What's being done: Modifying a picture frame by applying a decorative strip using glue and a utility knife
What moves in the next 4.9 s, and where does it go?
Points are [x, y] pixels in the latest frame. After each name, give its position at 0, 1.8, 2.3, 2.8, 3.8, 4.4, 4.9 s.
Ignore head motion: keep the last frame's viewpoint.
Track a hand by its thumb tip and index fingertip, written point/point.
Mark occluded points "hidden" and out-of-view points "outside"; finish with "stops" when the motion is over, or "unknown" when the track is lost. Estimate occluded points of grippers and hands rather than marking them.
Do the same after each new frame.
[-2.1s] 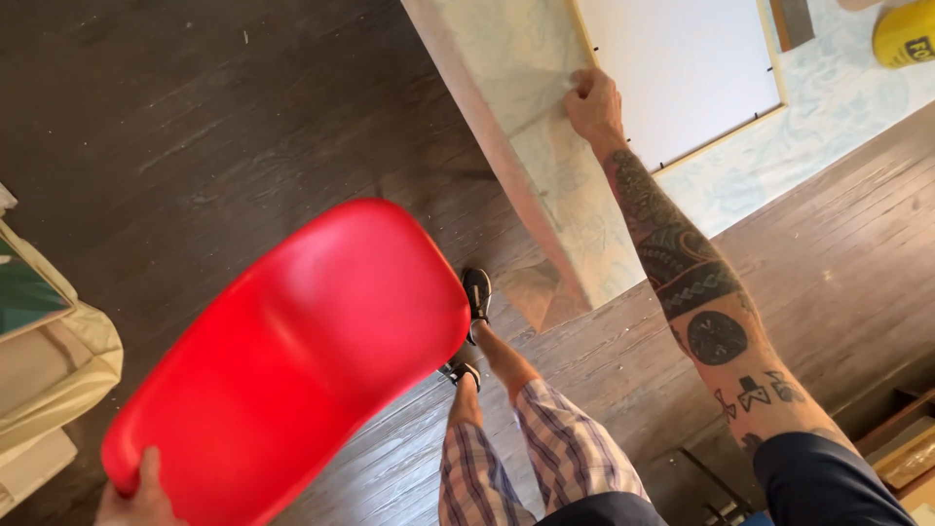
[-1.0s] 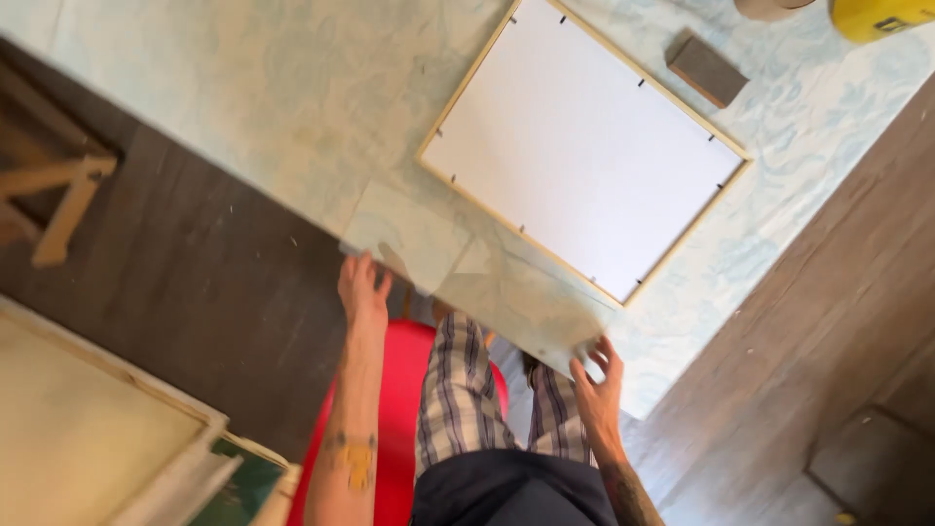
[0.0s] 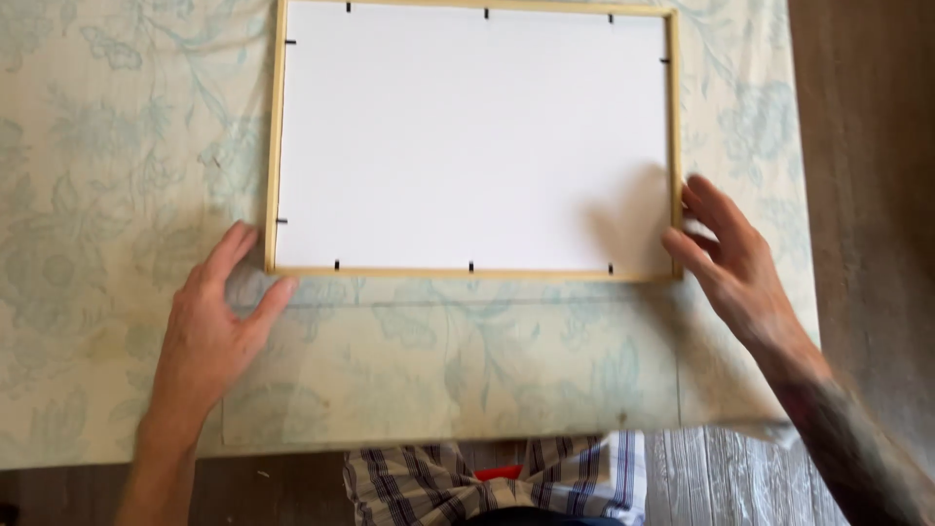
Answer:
wooden picture frame: [475, 140] [448, 139] stops
small brown paper tape roll: hidden outside outside outside outside [96, 78] [102, 69]

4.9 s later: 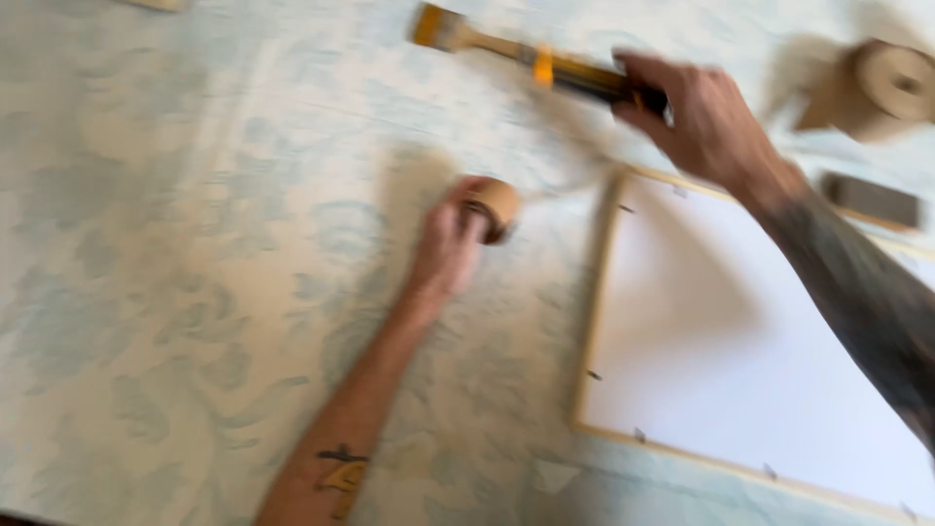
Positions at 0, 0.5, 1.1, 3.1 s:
small brown paper tape roll: [491, 209] [743, 365] [537, 400] outside
yellow and black utility knife: [596, 79] outside outside outside
yellow bottle: outside outside outside [740, 245]
left hand: [480, 213]/[494, 185] [732, 350]/[736, 330] [537, 387]/[549, 356] [457, 524]/[484, 482]
right hand: [630, 111]/[626, 55] outside outside [903, 284]/[908, 263]

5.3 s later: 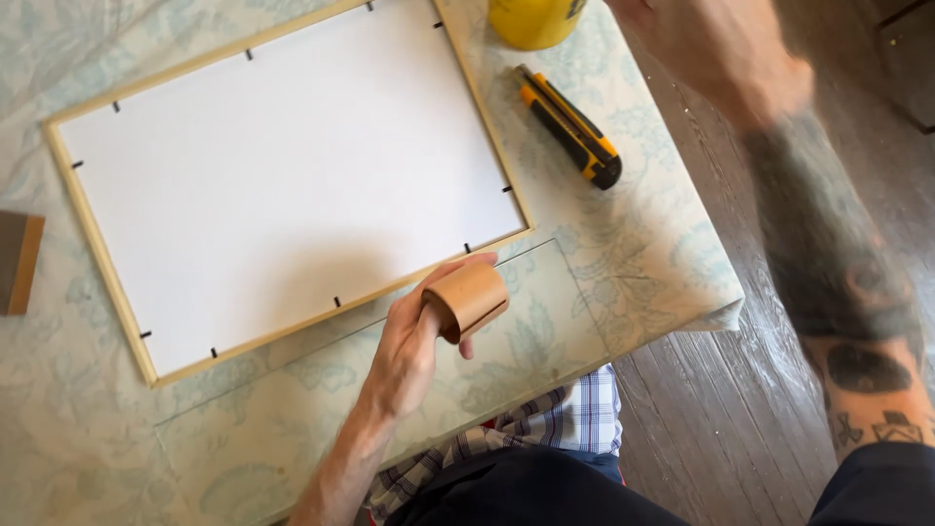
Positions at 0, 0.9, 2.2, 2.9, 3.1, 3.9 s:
small brown paper tape roll: [466, 301] [392, 398] [259, 303] stops
left hand: [448, 291]/[488, 271] [434, 470]/[368, 353] [171, 344]/[156, 334] [171, 370]/[160, 358] [168, 371]/[158, 358] [167, 370]/[148, 359]

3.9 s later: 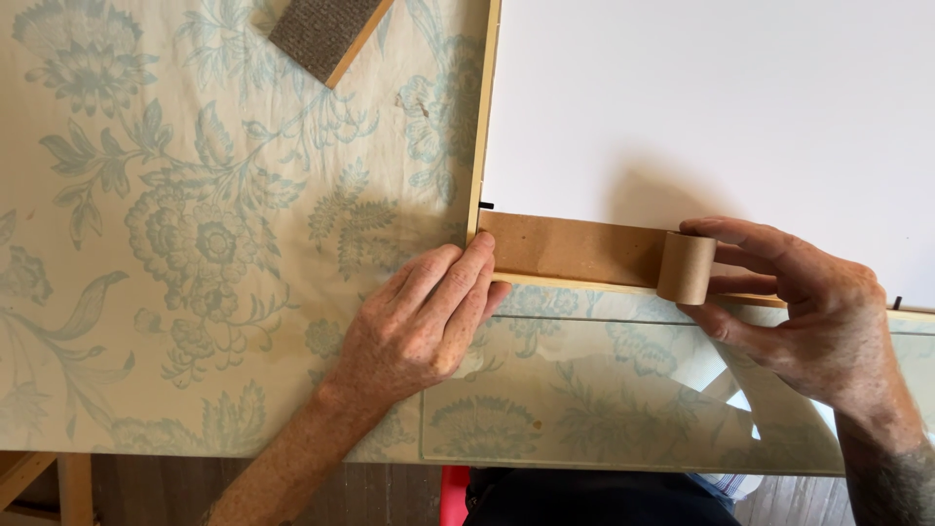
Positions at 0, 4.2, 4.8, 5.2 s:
small brown paper tape roll: [684, 267] [706, 260] [829, 246] outside
left hand: [507, 281]/[488, 254] [443, 233]/[427, 239] outside outside
right hand: [688, 313]/[699, 230] outside outside outside

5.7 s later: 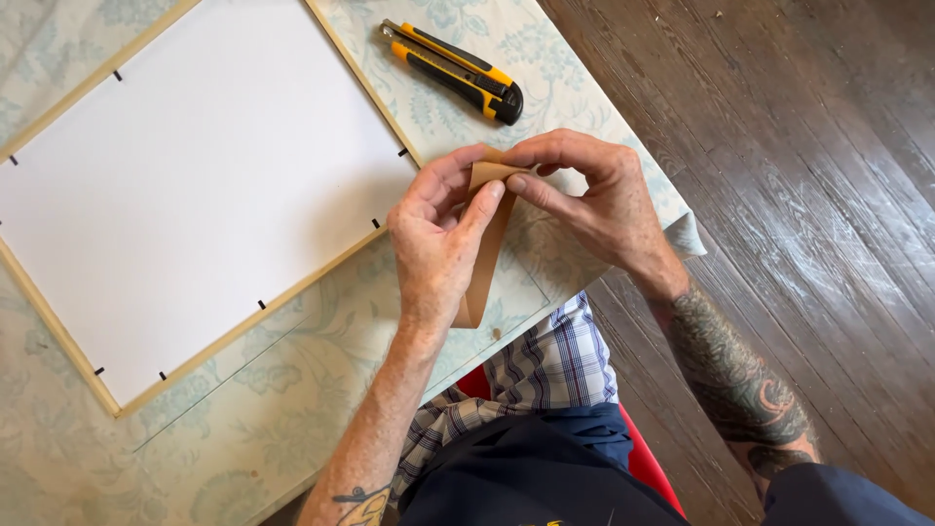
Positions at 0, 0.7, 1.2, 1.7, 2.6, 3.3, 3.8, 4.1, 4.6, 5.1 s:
small brown paper tape roll: [488, 234] [496, 244] [511, 243] [511, 251] [513, 281] [517, 280] [509, 306] [487, 284] [453, 280] [475, 268]
yellow and black utility knife: [454, 72] [454, 72] [454, 72] [454, 72] [454, 72] [454, 72] [454, 72] [454, 72] [472, 76] [590, 145]
left hand: [497, 182]/[481, 146] [496, 193]/[484, 162] [499, 192]/[486, 163] [502, 190]/[500, 179] [507, 216]/[512, 212] [493, 236]/[488, 250] [496, 250]/[491, 242] [456, 249]/[451, 237] [417, 247]/[406, 223] [434, 234]/[419, 197]
right hand: [505, 181]/[501, 159] [509, 191]/[511, 171] [517, 189]/[521, 170] [517, 210]/[521, 166] [537, 198]/[538, 199] [504, 243]/[519, 227] [503, 242]/[505, 237] [544, 202]/[533, 212] [490, 110]/[490, 71] [594, 222]/[582, 92]

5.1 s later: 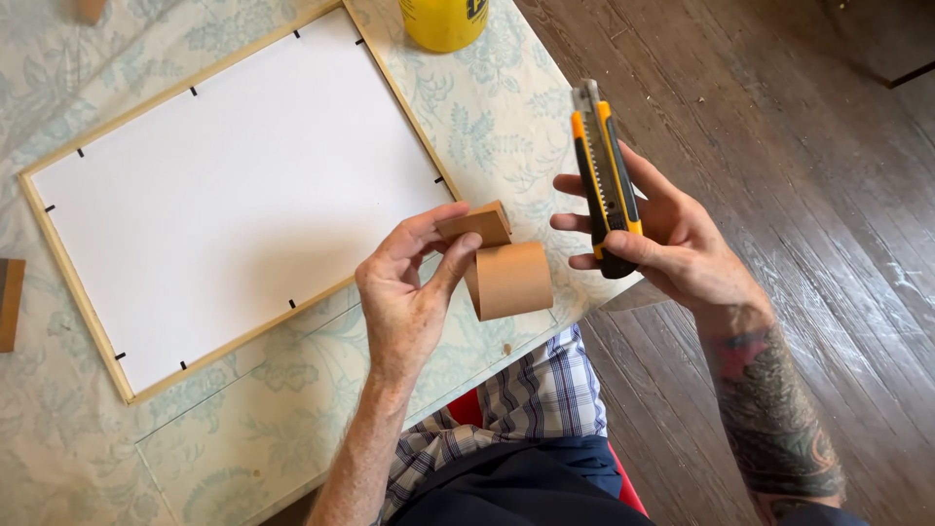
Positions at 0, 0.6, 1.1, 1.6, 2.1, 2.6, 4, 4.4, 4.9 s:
small brown paper tape roll: [507, 272] [517, 286] [544, 280] [544, 276] [530, 278] [534, 311] [570, 311] [575, 313] [577, 314]
yellow and black utility knife: [605, 183] [635, 196] [592, 201] [617, 177] [670, 231] [686, 255] [692, 238] [677, 244] [687, 246]
left hand: [476, 239]/[465, 208] [488, 254]/[481, 220] [490, 230]/[499, 214] [532, 237]/[514, 201] [516, 244]/[507, 204] [534, 277]/[524, 235] [550, 278]/[548, 250] [554, 278]/[555, 252] [556, 278]/[563, 254]
right hand: [610, 241]/[604, 139] [579, 237]/[602, 200] [549, 248]/[564, 209] [545, 214]/[579, 199] [679, 249]/[669, 192] [727, 241]/[686, 224] [707, 222]/[690, 207] [707, 220]/[674, 216] [705, 233]/[685, 221]

